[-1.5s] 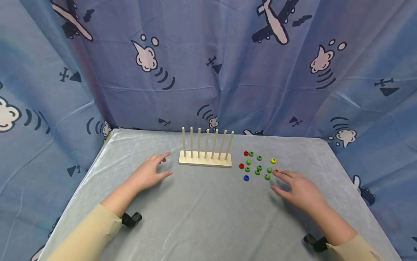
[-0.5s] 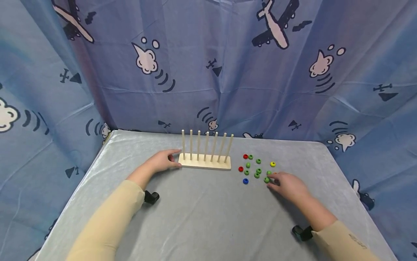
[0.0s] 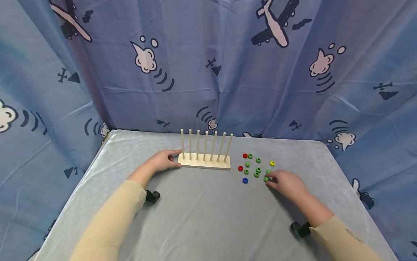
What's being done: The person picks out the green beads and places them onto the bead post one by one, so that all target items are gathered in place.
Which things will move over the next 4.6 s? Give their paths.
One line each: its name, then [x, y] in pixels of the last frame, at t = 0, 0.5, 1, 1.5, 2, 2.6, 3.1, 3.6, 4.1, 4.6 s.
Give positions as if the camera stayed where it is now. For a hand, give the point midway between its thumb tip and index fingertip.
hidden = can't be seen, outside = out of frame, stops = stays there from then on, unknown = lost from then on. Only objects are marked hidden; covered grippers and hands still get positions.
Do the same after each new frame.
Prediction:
green bead: [267, 179] [266, 179] [266, 170] [258, 154] [244, 140] [234, 132] [232, 134] [230, 141] [228, 151] [226, 159]
right hand: [272, 181] [271, 181] [272, 171] [263, 155] [249, 140] [239, 132] [238, 134] [237, 142] [234, 152] [232, 160]

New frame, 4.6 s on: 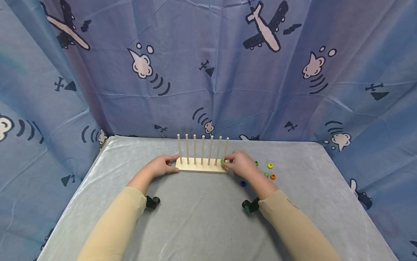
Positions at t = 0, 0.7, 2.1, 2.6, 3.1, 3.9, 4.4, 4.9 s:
green bead: [267, 175] [267, 175] [267, 175] [267, 175] [267, 174] [265, 168] [255, 159] [242, 148]
right hand: [229, 163] [229, 163] [274, 169] [273, 175] [272, 176] [270, 169] [261, 159] [248, 148]

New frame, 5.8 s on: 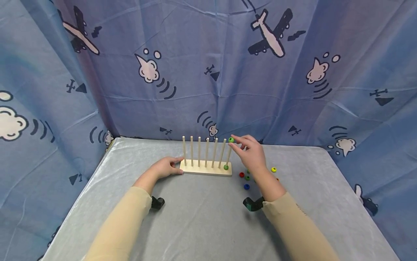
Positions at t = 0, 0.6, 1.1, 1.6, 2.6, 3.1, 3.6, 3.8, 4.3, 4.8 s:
green bead: [231, 140] [231, 140] [232, 140] [232, 142] [228, 158] [227, 164] stops
right hand: [237, 140] [237, 140] [238, 140] [238, 143] [235, 159] [233, 165] [233, 165] [234, 164] [245, 167] [265, 176]

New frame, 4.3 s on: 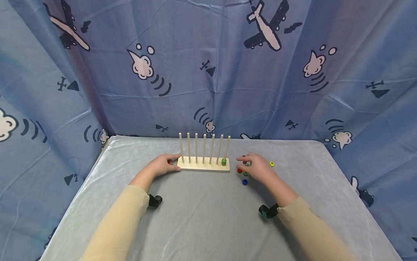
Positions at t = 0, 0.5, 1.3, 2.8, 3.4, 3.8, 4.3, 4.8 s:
green bead: hidden [256, 176] [256, 175] [252, 163] [241, 148] [234, 139] [230, 137] [229, 137]
right hand: [243, 163] [262, 171] [261, 176] [256, 163] [247, 149] [239, 139] [236, 137] [234, 138]

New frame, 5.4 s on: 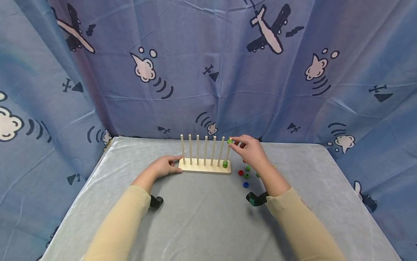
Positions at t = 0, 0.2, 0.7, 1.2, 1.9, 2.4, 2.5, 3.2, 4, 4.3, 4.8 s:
green bead: [230, 141] [229, 143] [227, 152] [226, 159] stops
right hand: [236, 143] [236, 145] [234, 154] [232, 160] [233, 160] [246, 162] [251, 163] [266, 172] [264, 175] [264, 173] [262, 168]

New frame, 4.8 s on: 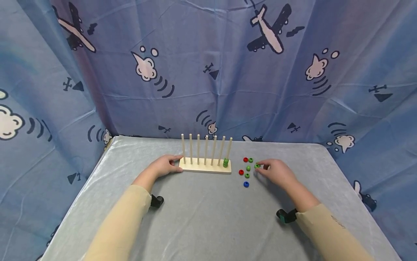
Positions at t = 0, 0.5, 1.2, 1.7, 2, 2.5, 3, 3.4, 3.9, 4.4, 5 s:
green bead: [257, 166] [250, 156] [238, 141] [234, 138] [232, 137] [231, 138] [230, 143] [228, 151] [227, 157] stops
right hand: [263, 167] [255, 157] [244, 142] [239, 140] [237, 138] [236, 139] [236, 145] [234, 152] [233, 158] [233, 158] [241, 159]

